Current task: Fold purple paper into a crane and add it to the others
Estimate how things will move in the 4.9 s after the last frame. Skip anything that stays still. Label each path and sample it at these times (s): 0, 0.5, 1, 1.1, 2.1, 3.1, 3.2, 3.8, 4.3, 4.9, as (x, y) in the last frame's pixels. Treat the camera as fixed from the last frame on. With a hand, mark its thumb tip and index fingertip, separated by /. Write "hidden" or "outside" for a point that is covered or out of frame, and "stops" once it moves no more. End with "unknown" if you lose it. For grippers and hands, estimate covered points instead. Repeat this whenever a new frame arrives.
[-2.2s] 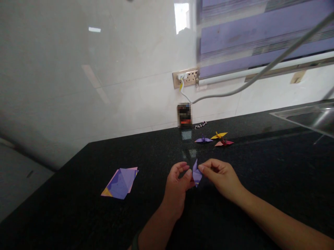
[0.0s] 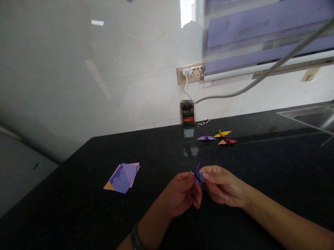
purple paper crane with an orange wing tip: (198, 178) (199, 178) (199, 178) (199, 178) (199, 178) (200, 171) (200, 171) (204, 165) (201, 179) (201, 174)
left hand: (193, 174)/(200, 191) (192, 174)/(195, 192) (191, 173)/(194, 191) (191, 173)/(195, 192) (190, 174)/(194, 193) (190, 169)/(189, 180) (189, 168)/(189, 180) (176, 162)/(177, 167) (194, 174)/(195, 184) (177, 160)/(191, 176)
right hand: (202, 175)/(202, 181) (203, 174)/(207, 183) (204, 174)/(209, 182) (204, 174)/(208, 182) (205, 174)/(210, 182) (206, 168)/(211, 177) (206, 168)/(211, 177) (208, 167)/(213, 174) (205, 171)/(210, 179) (205, 169)/(211, 177)

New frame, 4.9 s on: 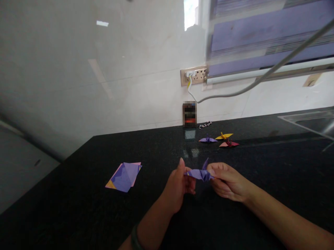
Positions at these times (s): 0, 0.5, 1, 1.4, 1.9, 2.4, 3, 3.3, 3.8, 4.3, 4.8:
purple paper crane with an orange wing tip: (204, 174) (201, 171) (202, 170) (192, 165) (205, 176) (200, 170) (205, 171) (204, 174) (200, 171) (201, 171) (205, 164)
left hand: (180, 160)/(193, 176) (192, 168)/(198, 179) (193, 168)/(198, 179) (188, 165)/(192, 176) (199, 172)/(202, 188) (193, 168)/(197, 181) (185, 165)/(189, 175) (182, 160)/(196, 181) (191, 166)/(197, 178) (193, 168)/(198, 181) (176, 158)/(185, 171)
right hand: (208, 170)/(213, 178) (208, 170)/(210, 178) (213, 163)/(215, 174) (223, 151)/(225, 161) (210, 167)/(216, 182) (229, 147)/(230, 163) (209, 163)/(215, 178) (207, 164)/(216, 179) (207, 163)/(211, 180) (213, 156)/(209, 173) (209, 160)/(215, 172)

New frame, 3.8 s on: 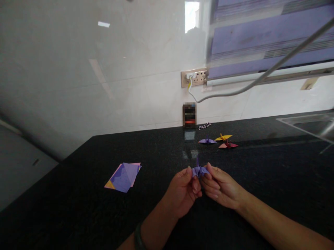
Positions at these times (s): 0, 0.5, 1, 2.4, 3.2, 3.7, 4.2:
purple paper crane with an orange wing tip: (200, 172) (200, 172) (205, 165) (199, 183) (218, 152) (209, 146) (208, 147)
left hand: (191, 167)/(197, 179) (193, 168)/(197, 182) (176, 159)/(185, 171) (191, 172)/(187, 181) (184, 163)/(184, 173) (183, 164)/(183, 173) (182, 163)/(181, 173)
right hand: (207, 165)/(210, 181) (212, 158)/(209, 174) (208, 161)/(214, 173) (206, 174)/(208, 176) (225, 147)/(225, 150) (215, 143)/(217, 146) (213, 144)/(214, 147)

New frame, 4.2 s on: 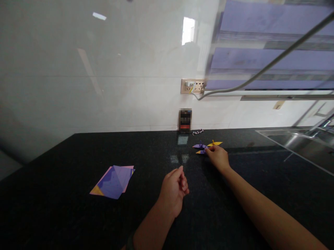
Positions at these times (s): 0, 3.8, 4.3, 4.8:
purple patterned origami sheet: (113, 182) (109, 184) (126, 172) (145, 158)
left hand: (184, 166)/(183, 176) (99, 181)/(98, 181) unknown

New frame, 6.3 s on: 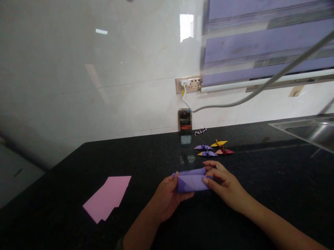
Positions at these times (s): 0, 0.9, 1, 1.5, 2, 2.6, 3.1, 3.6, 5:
left hand: (179, 171)/(190, 173) (186, 179)/(186, 173) (186, 178)/(186, 174) (185, 177)/(186, 177) (185, 177)/(186, 177) (185, 177)/(186, 178) (184, 177)/(186, 178) (184, 177)/(186, 179) (187, 182)/(187, 175)
right hand: (205, 181)/(206, 184) (200, 177)/(200, 169) (200, 178)/(199, 178) (200, 177)/(202, 184) (200, 177)/(203, 185) (201, 176)/(203, 186) (201, 175)/(205, 186) (201, 176)/(204, 186) (199, 180)/(199, 184)

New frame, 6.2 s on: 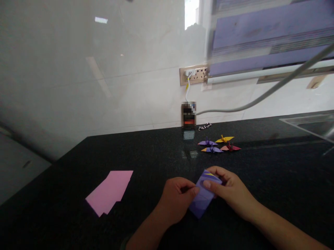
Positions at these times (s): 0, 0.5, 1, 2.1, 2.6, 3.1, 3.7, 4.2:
purple patterned origami sheet: (203, 194) (202, 187) (199, 182) (199, 188) (199, 188) (199, 189) (194, 182) (195, 193)
left hand: (198, 189)/(200, 195) (197, 184)/(198, 190) (195, 181)/(197, 186) (195, 189)/(201, 188) (190, 185)/(195, 188) (196, 189)/(201, 188) (182, 177)/(184, 182) (185, 177)/(184, 180)
right hand: (203, 183)/(203, 181) (202, 186)/(201, 188) (206, 175)/(209, 183) (207, 190)/(201, 190) (207, 189)/(201, 190) (206, 191)/(201, 191) (213, 180)/(209, 181) (204, 187)/(204, 196)

